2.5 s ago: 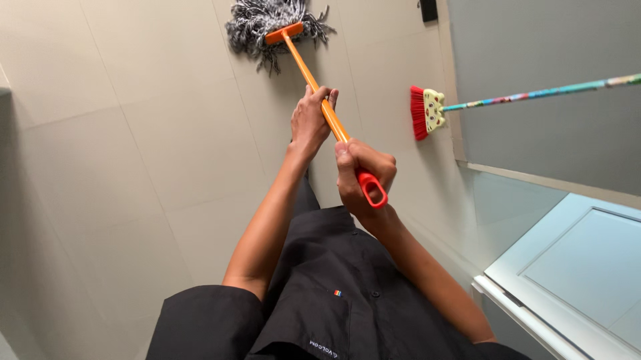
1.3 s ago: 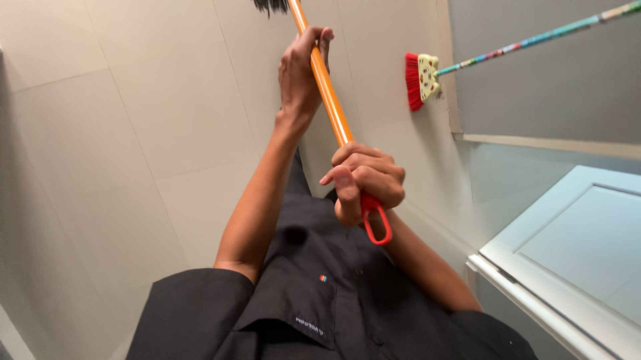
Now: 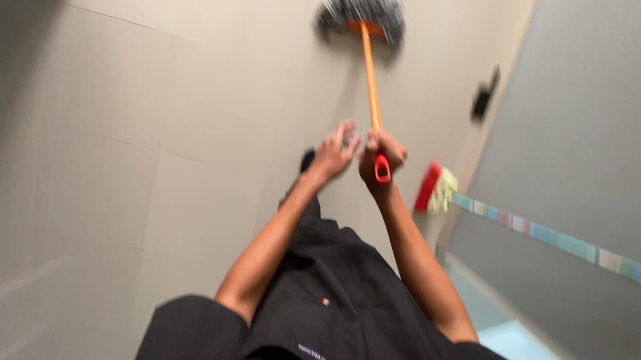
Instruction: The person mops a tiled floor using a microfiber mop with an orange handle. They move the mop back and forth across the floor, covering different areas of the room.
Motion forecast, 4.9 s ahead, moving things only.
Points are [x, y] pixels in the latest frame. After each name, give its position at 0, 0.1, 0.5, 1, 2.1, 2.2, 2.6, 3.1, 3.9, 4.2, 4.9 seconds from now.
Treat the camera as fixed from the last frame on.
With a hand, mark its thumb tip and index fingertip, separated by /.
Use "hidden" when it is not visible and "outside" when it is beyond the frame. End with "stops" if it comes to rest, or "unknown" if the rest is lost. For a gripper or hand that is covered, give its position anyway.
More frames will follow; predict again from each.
string mop with orange handle: [371, 75] [366, 92] [334, 85] [281, 17] [347, 71] [356, 54] [393, 23] [386, 44] [371, 82] [386, 61] [431, 17]
left hand: [359, 137]/[354, 123] [351, 147]/[348, 138] [301, 133]/[311, 123] [251, 60]/[253, 50] [350, 154]/[339, 168] [358, 137]/[345, 155] [401, 82]/[387, 95] [395, 100]/[377, 122] [378, 126]/[360, 147] [383, 126]/[361, 142] [429, 87]/[408, 104]
right hand: [376, 133]/[371, 147] [368, 137]/[370, 157] [308, 114]/[330, 126] [240, 36]/[260, 56] [325, 109]/[340, 119] [330, 98]/[345, 108] [360, 62]/[376, 72] [348, 87]/[363, 97] [340, 107]/[347, 118] [350, 93]/[357, 102] [390, 58]/[400, 70]

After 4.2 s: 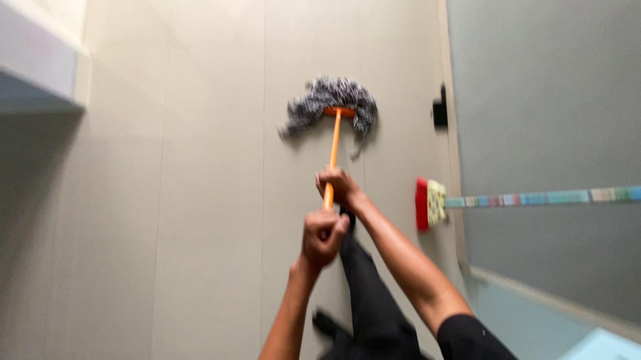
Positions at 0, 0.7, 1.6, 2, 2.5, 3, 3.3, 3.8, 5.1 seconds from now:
string mop with orange handle: [335, 148] [362, 99] [355, 158] [359, 158] [369, 139] [374, 133] [373, 144] [382, 161] [416, 81]
left hand: [346, 217]/[332, 237] [379, 164]/[366, 183] [371, 195]/[366, 218] [372, 200]/[367, 223] [381, 213]/[369, 227] [386, 212]/[375, 226] [391, 204]/[377, 220] [395, 208]/[383, 226] [440, 146]/[426, 154]
right hand: [317, 176]/[325, 183] [344, 134]/[356, 141] [337, 171]/[353, 180] [340, 182]/[350, 184] [350, 171]/[360, 177] [352, 168]/[362, 175] [355, 176]/[365, 182] [359, 184]/[365, 188] [391, 126]/[401, 126]

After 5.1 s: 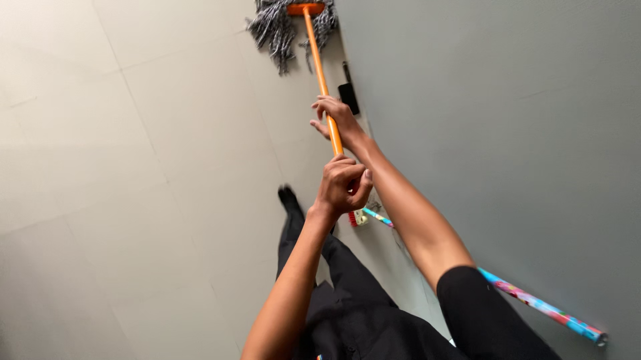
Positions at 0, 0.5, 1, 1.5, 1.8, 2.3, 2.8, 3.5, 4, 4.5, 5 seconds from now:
string mop with orange handle: [319, 68] [304, 106] [312, 118] [336, 115] [338, 96] [343, 113] [332, 131] [343, 114] [335, 121] [332, 103] [337, 123]
left hand: [367, 172]/[354, 187] [318, 155]/[323, 152] [335, 152]/[327, 138] [347, 140]/[343, 137] [347, 117]/[345, 113] [353, 134]/[347, 133] [350, 139]/[340, 142] [354, 129]/[348, 131] [348, 139]/[338, 145] [344, 117]/[335, 120] [352, 122]/[337, 130]
right hand: [312, 119]/[323, 115] [328, 188]/[334, 199] [347, 208]/[346, 222] [379, 207]/[378, 222] [387, 173]/[384, 189] [386, 192]/[379, 208] [363, 199]/[362, 221] [382, 195]/[380, 211] [366, 210]/[367, 227] [355, 200]/[360, 213] [389, 280]/[399, 294]

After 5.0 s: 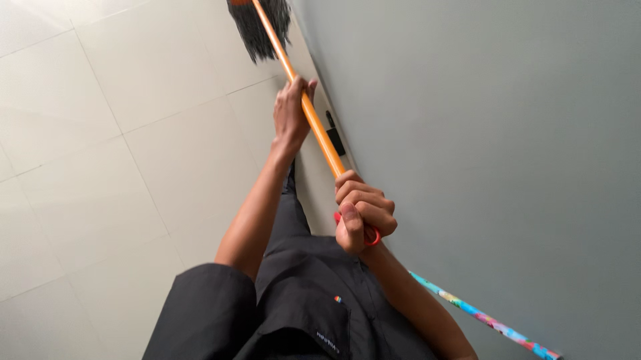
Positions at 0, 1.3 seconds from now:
string mop with orange handle: [288, 68] [287, 51]
right hand: [348, 204]/[363, 223] [317, 116]/[324, 132]

